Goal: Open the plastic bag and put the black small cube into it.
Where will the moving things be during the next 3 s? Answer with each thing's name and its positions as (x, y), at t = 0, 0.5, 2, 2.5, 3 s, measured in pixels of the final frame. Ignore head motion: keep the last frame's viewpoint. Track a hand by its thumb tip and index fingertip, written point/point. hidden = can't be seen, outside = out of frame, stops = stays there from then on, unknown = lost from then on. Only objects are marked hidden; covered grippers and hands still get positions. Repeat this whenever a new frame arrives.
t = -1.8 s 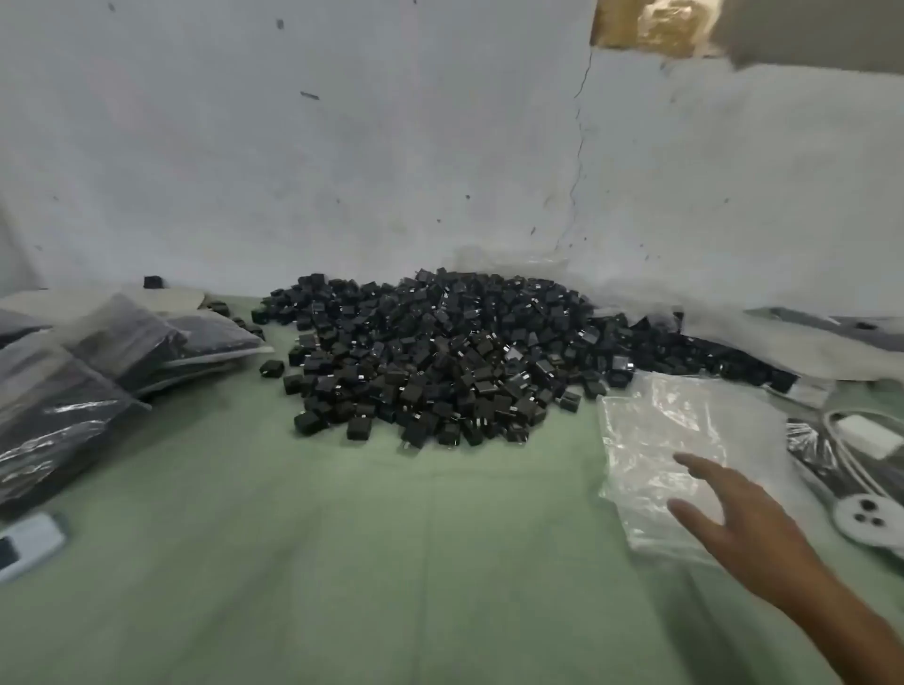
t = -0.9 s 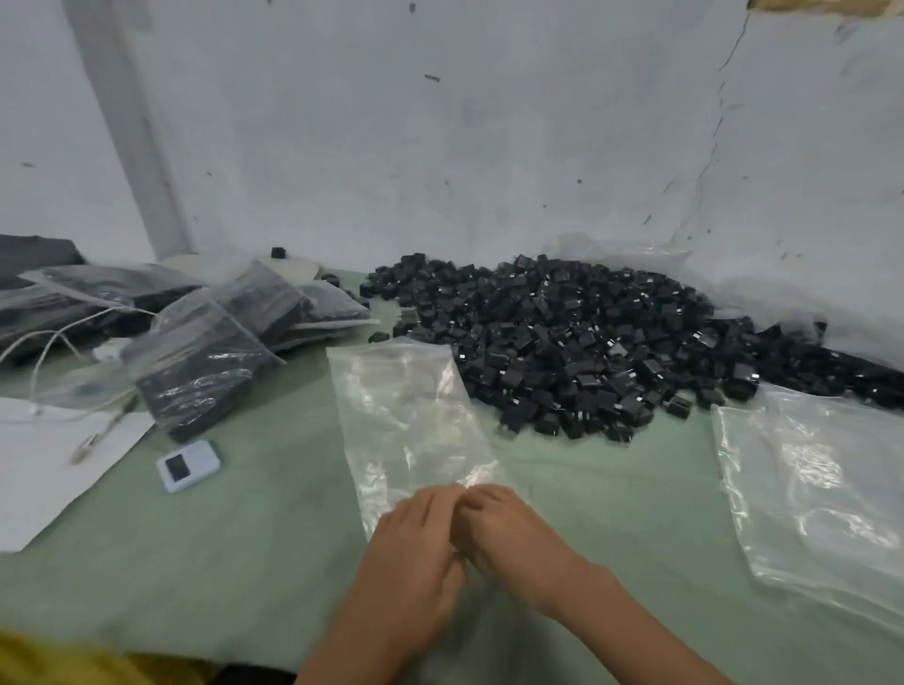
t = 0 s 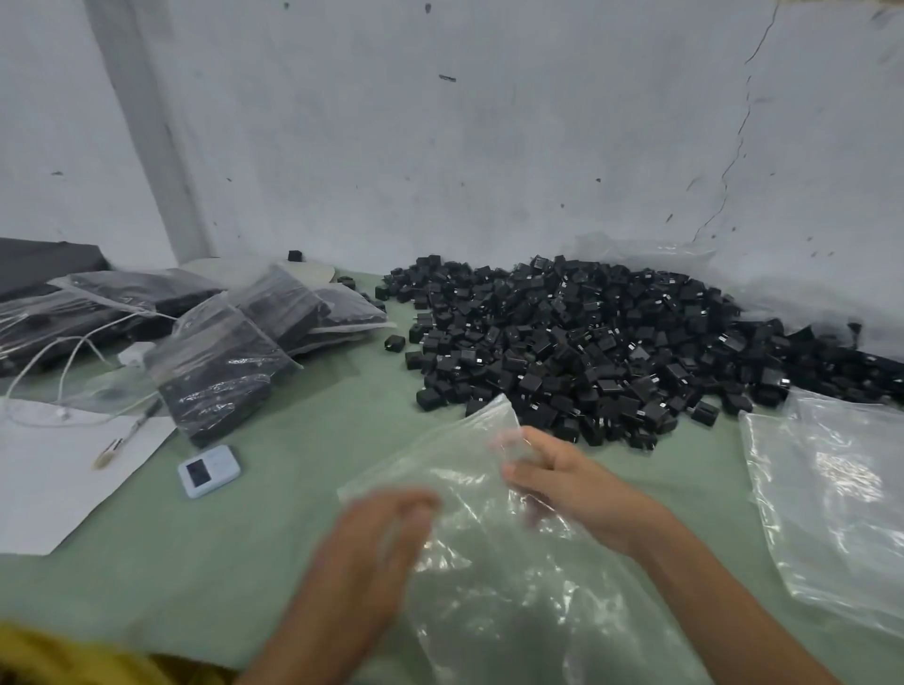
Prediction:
clear plastic zip bag: (508, 565) (406, 479) (388, 470) (466, 505) (548, 541)
small black cube adapter: hidden hidden (499, 518) (457, 512) (417, 507)
left hand: (438, 511)/(449, 507) (342, 402)/(366, 377) (479, 471)/(487, 447) unknown
right hand: (500, 471)/(486, 451) (461, 399)/(473, 321) (504, 520)/(477, 509) unknown

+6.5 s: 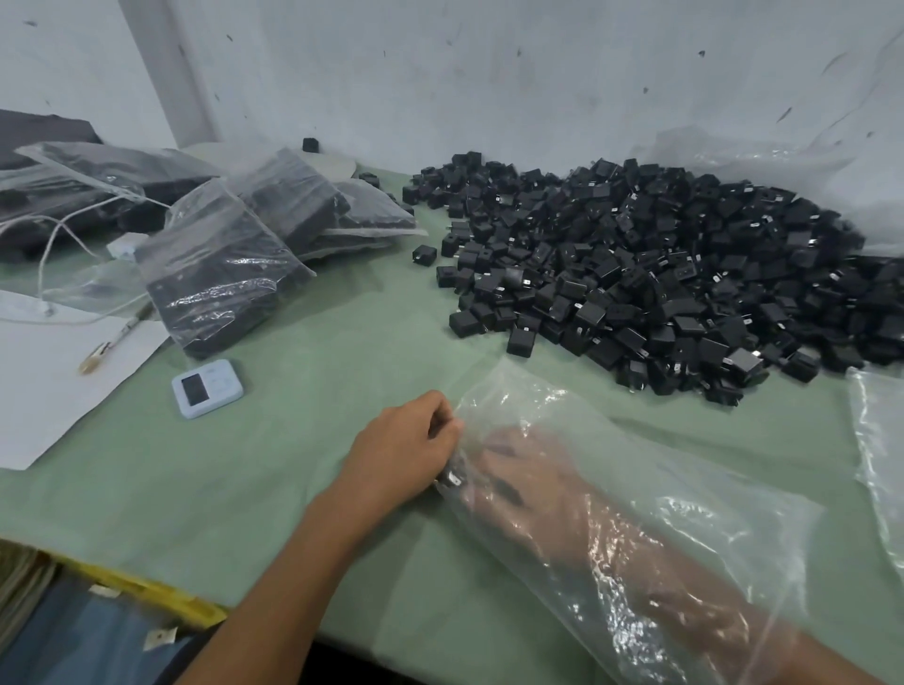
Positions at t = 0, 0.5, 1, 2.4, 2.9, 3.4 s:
clear plastic zip bag: (636, 530) (636, 538) (618, 529) (599, 527) (607, 508) (617, 534)
small black cube adapter: hidden hidden hidden (658, 567) (577, 501) (516, 450)
left hand: (455, 419)/(443, 429) (457, 421)/(449, 428) (456, 421)/(451, 410) stops

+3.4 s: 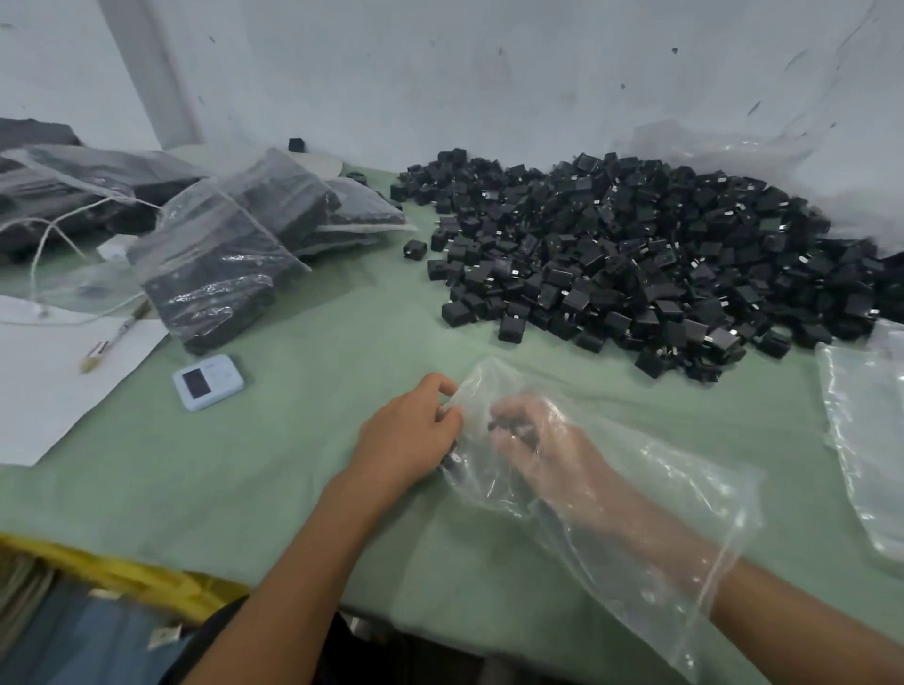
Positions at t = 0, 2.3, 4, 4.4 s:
clear plastic zip bag: (607, 501) (600, 520) (593, 506) (577, 502)
small black cube adapter: (448, 458) (425, 446) hidden hidden
small black cube adapter: (511, 428) (442, 426) (423, 430) (421, 431)
left hand: (454, 406)/(454, 394) (404, 414)/(418, 415) (446, 418)/(430, 381) (441, 418)/(437, 408)
right hand: (492, 431)/(486, 409) (440, 448)/(454, 408) unknown

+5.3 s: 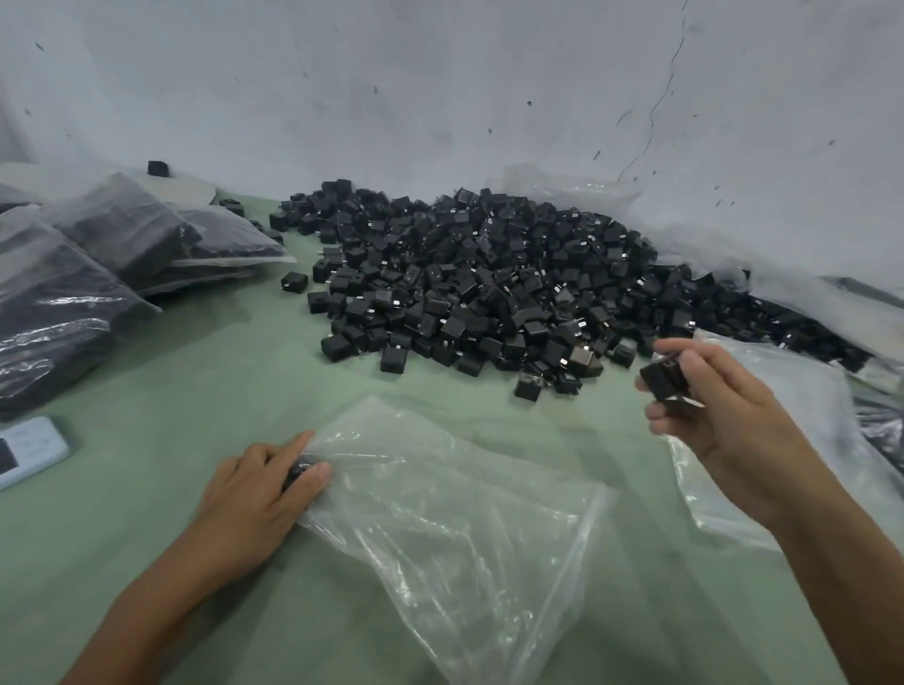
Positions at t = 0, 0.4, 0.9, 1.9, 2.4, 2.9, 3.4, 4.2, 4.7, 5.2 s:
clear plastic zip bag: (466, 530) (460, 522) (472, 520) (481, 514) (481, 515) (461, 520) (468, 517) (469, 516) (476, 505) (474, 512)
small black cube adapter: (667, 381) (499, 578) (390, 464) (316, 452) (313, 466) (313, 463) (313, 463) (314, 463) (320, 459) (303, 464)
small black cube adapter: (528, 387) (528, 387) (528, 387) (528, 387) (528, 387) (528, 387) (543, 385) (498, 527) (401, 475) (329, 437)
left hand: (318, 461)/(315, 443) (323, 461)/(323, 442) (324, 462)/(323, 438) (319, 460)/(303, 410) (323, 465)/(327, 421) (321, 462)/(329, 423) (320, 459)/(328, 424) (320, 460)/(330, 422) (322, 458)/(332, 423) (318, 463)/(304, 405)
right hand: (686, 363)/(654, 355) (520, 605)/(486, 573) (397, 455)/(386, 450) (339, 455)/(328, 439) (346, 465)/(320, 441) (601, 459)/(543, 481) (543, 396)/(538, 374) (509, 553)/(476, 525) unknown

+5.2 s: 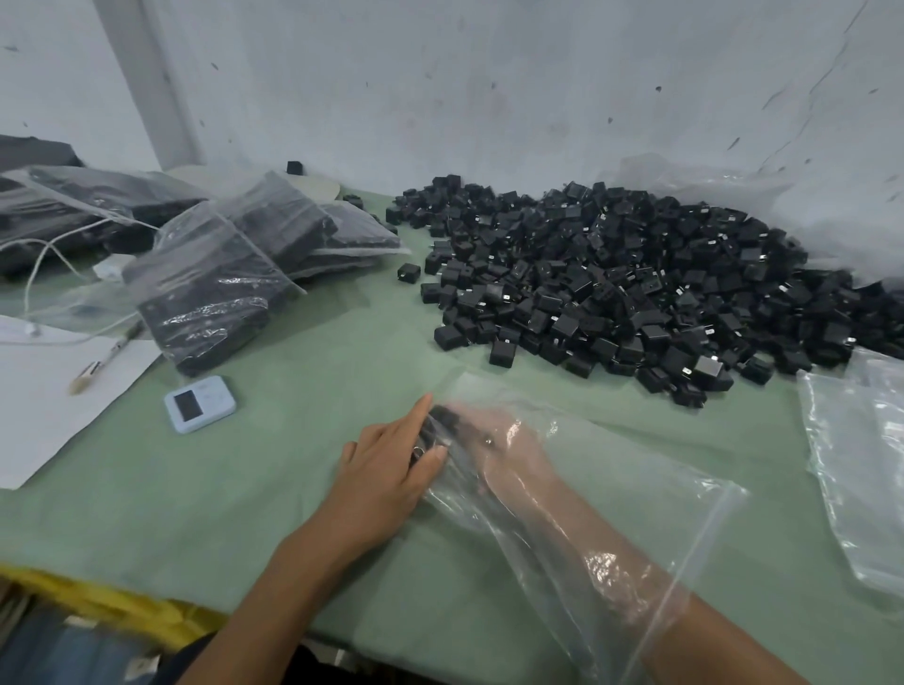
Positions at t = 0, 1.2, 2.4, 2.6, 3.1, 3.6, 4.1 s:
clear plastic zip bag: (586, 516) (576, 491) (550, 487) (560, 482) (568, 485) stops
small black cube adapter: (442, 421) (441, 426) (439, 427) (442, 425) (440, 427) (434, 432) (426, 432)
small black cube adapter: (653, 379) (662, 371) (637, 505) (560, 459) (506, 429) (458, 403) (442, 406)
left hand: (437, 444)/(424, 389) (432, 438)/(441, 392) (435, 439)/(441, 400) stops
right hand: (466, 425)/(444, 403) (651, 364)/(676, 342) (640, 487)/(595, 491) (552, 463)/(533, 457) unknown

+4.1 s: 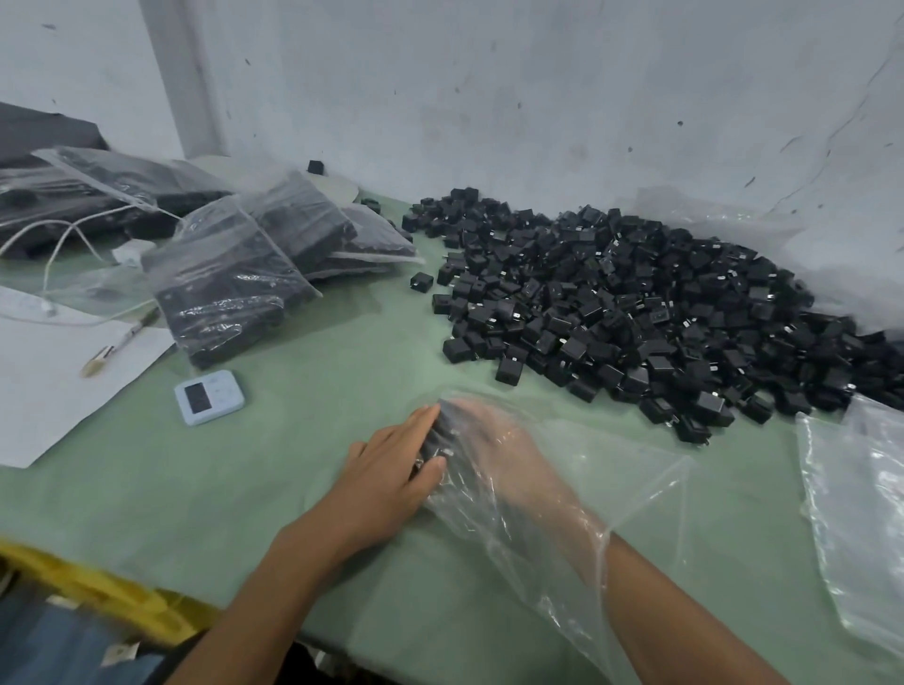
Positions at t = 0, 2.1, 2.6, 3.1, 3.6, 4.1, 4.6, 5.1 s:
clear plastic zip bag: (565, 516) (554, 532) (571, 538) (565, 532) (565, 535) (558, 528) (541, 517) (561, 522)
small black cube adapter: (431, 445) (445, 442) (448, 438) hidden hidden hidden hidden hidden
small black cube adapter: (448, 419) hidden (463, 429) stops
small black cube adapter: (692, 429) (692, 429) (692, 429) (692, 429) (693, 443) (716, 630) (580, 485) (673, 604)
left hand: (439, 454)/(445, 415) (421, 497)/(416, 460) (454, 434)/(462, 407) stops

